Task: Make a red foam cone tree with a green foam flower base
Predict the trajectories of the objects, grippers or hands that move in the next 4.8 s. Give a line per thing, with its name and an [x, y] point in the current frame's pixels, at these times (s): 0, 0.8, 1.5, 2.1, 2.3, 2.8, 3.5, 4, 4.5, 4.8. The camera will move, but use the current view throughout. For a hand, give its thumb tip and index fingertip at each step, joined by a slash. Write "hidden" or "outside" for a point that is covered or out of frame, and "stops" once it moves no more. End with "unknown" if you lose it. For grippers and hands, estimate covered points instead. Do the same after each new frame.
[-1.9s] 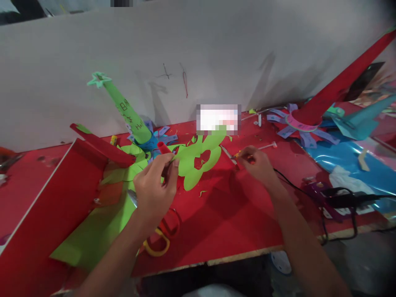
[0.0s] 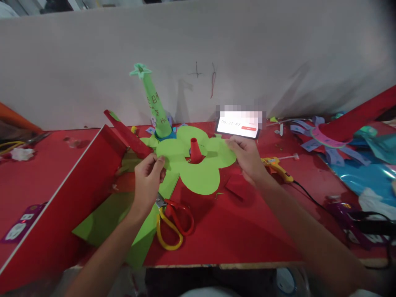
green foam flower cutout: [196, 159] [199, 171] [200, 174] [200, 176] stops
slim white pen: [246, 159] [246, 159] [246, 159] [246, 159] [246, 159] [246, 159] [246, 159] [246, 159] [244, 156] [237, 157]
left hand: [165, 158]/[159, 171] [175, 170]/[171, 182] [177, 174]/[172, 183] [176, 178]/[175, 182] [176, 176]/[174, 171] [190, 182]/[190, 170] [193, 191]/[196, 186] [187, 184]/[189, 184] [183, 179]/[184, 182] [183, 179]/[184, 182]
right hand: [224, 138]/[234, 153] [221, 157]/[230, 167] [222, 163]/[229, 170] [221, 168]/[223, 174] [221, 168]/[221, 167] [213, 185]/[208, 183] [209, 190]/[203, 186] [219, 177]/[215, 179] [243, 160]/[247, 161] [238, 162]/[239, 161]

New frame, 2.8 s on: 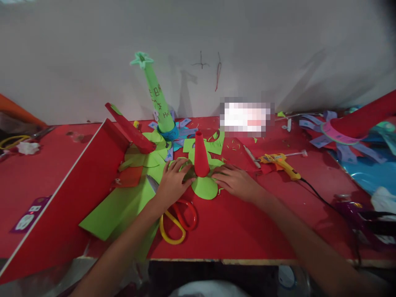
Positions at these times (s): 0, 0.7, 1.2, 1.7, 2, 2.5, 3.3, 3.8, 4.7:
slim white pen: [251, 155] [251, 155] [251, 155] [249, 152] [242, 153] [237, 155] [229, 157] [229, 161] [224, 158]
left hand: [193, 177]/[193, 166] [195, 187]/[199, 182] [190, 179]/[192, 179] [185, 174]/[187, 178] [185, 174]/[187, 177] [185, 174]/[187, 177] [184, 132]/[182, 103] [219, 136]/[212, 136] [218, 137]/[210, 140]
right hand: [216, 181]/[210, 179] [212, 186]/[206, 182] [222, 173]/[218, 175] [247, 156]/[251, 157] [243, 158]/[243, 156] [242, 160]/[235, 159] [226, 162]/[227, 164] [221, 162]/[221, 166] [217, 158]/[217, 164]

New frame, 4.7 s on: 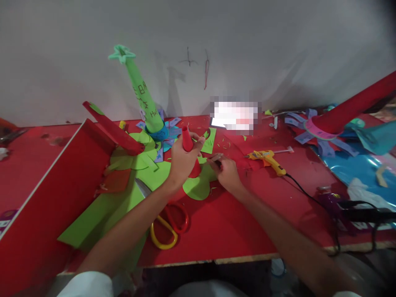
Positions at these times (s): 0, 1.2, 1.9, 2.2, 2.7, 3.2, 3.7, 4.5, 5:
small red foam cone: [191, 153] [193, 156] [190, 150] [193, 154] [193, 155] [194, 155] [193, 149] [198, 151] [199, 147]
slim white pen: [214, 158] [209, 166] [234, 155] [227, 159] [211, 164] [212, 162] [233, 155] [215, 161] [217, 158]
left hand: [207, 137]/[199, 141] [216, 154]/[206, 146] [210, 146]/[202, 143] [206, 149]/[202, 147] [208, 152]/[200, 151] [211, 150]/[204, 148] [208, 139]/[203, 133] [210, 145]/[205, 144] [209, 145]/[206, 139]
right hand: [208, 158]/[208, 164] [202, 168]/[203, 173] [221, 156]/[219, 157] [216, 161]/[216, 165] [204, 168]/[204, 171] [206, 164]/[206, 169] [223, 156]/[221, 157] [207, 163]/[206, 168] [211, 160]/[210, 163]

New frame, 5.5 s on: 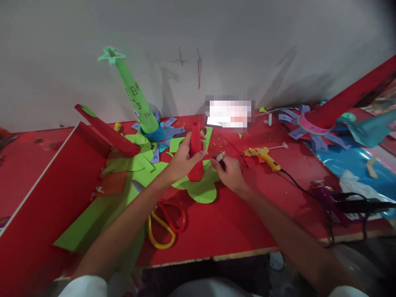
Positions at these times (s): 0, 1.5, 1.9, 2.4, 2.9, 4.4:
small red foam cone: [196, 153] [196, 157] [188, 152] [195, 160] stops
slim white pen: [218, 158] [225, 158] [222, 158] [219, 161] [212, 166] [210, 165]
left hand: [208, 151]/[206, 138] [216, 158]/[211, 150] [201, 137]/[197, 136] [216, 157]/[209, 147] [215, 158]/[210, 148] [215, 154]/[200, 159]
right hand: [211, 159]/[213, 166] [216, 157]/[215, 162] [213, 159]/[214, 164] [211, 163]/[214, 167] [204, 170]/[209, 175] [204, 169]/[207, 174]

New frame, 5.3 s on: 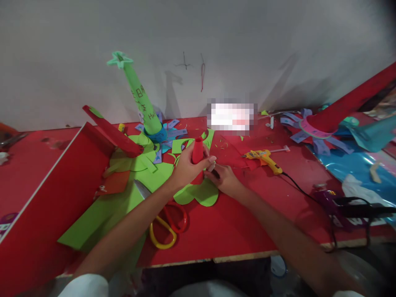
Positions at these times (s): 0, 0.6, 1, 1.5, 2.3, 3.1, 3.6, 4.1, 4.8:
small red foam cone: [197, 162] [195, 160] [194, 158] [194, 161] [194, 161] [194, 162] [186, 152] [195, 161] [196, 162]
slim white pen: [211, 167] [224, 159] [229, 157] [210, 169] [212, 170] [220, 164] [226, 159] [222, 168] [210, 177]
left hand: [217, 157]/[205, 156] [208, 149]/[199, 154] [212, 161]/[203, 158] [213, 156]/[199, 158] [212, 157]/[199, 158] [213, 156]/[200, 159] [195, 135]/[189, 143] [213, 156]/[201, 153] [211, 156]/[202, 156]
right hand: [203, 171]/[208, 177] [217, 157]/[219, 162] [223, 155]/[223, 160] [203, 172]/[206, 177] [202, 174]/[203, 178] [208, 166]/[210, 170] [219, 157]/[221, 162] [212, 170]/[214, 174] [202, 180]/[205, 183]

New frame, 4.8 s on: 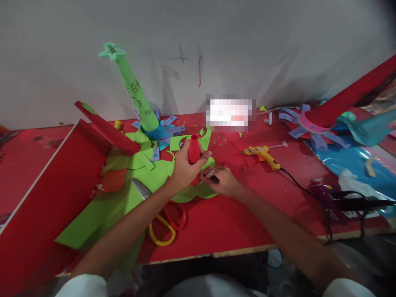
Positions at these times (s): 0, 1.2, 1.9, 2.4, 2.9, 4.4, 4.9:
green foam flower cutout: [194, 181] [195, 181] [193, 178] [185, 164] [177, 162] [189, 165] [192, 166]
small red foam cone: [194, 159] [195, 161] [190, 154] [163, 143] [160, 143] [170, 150] [171, 151]
slim white pen: [209, 174] [212, 166] [226, 155] [234, 150] [230, 151] [208, 169] [210, 167]
left hand: [210, 153]/[200, 153] [208, 155]/[200, 158] [207, 148]/[197, 143] [152, 113]/[153, 123] [147, 118]/[152, 127] [157, 120]/[160, 131] [161, 122]/[163, 132]
right hand: [200, 177]/[204, 180] [204, 169]/[207, 175] [216, 154]/[217, 163] [231, 145]/[225, 151] [224, 148]/[222, 151] [206, 167]/[204, 178] [207, 165]/[204, 175]

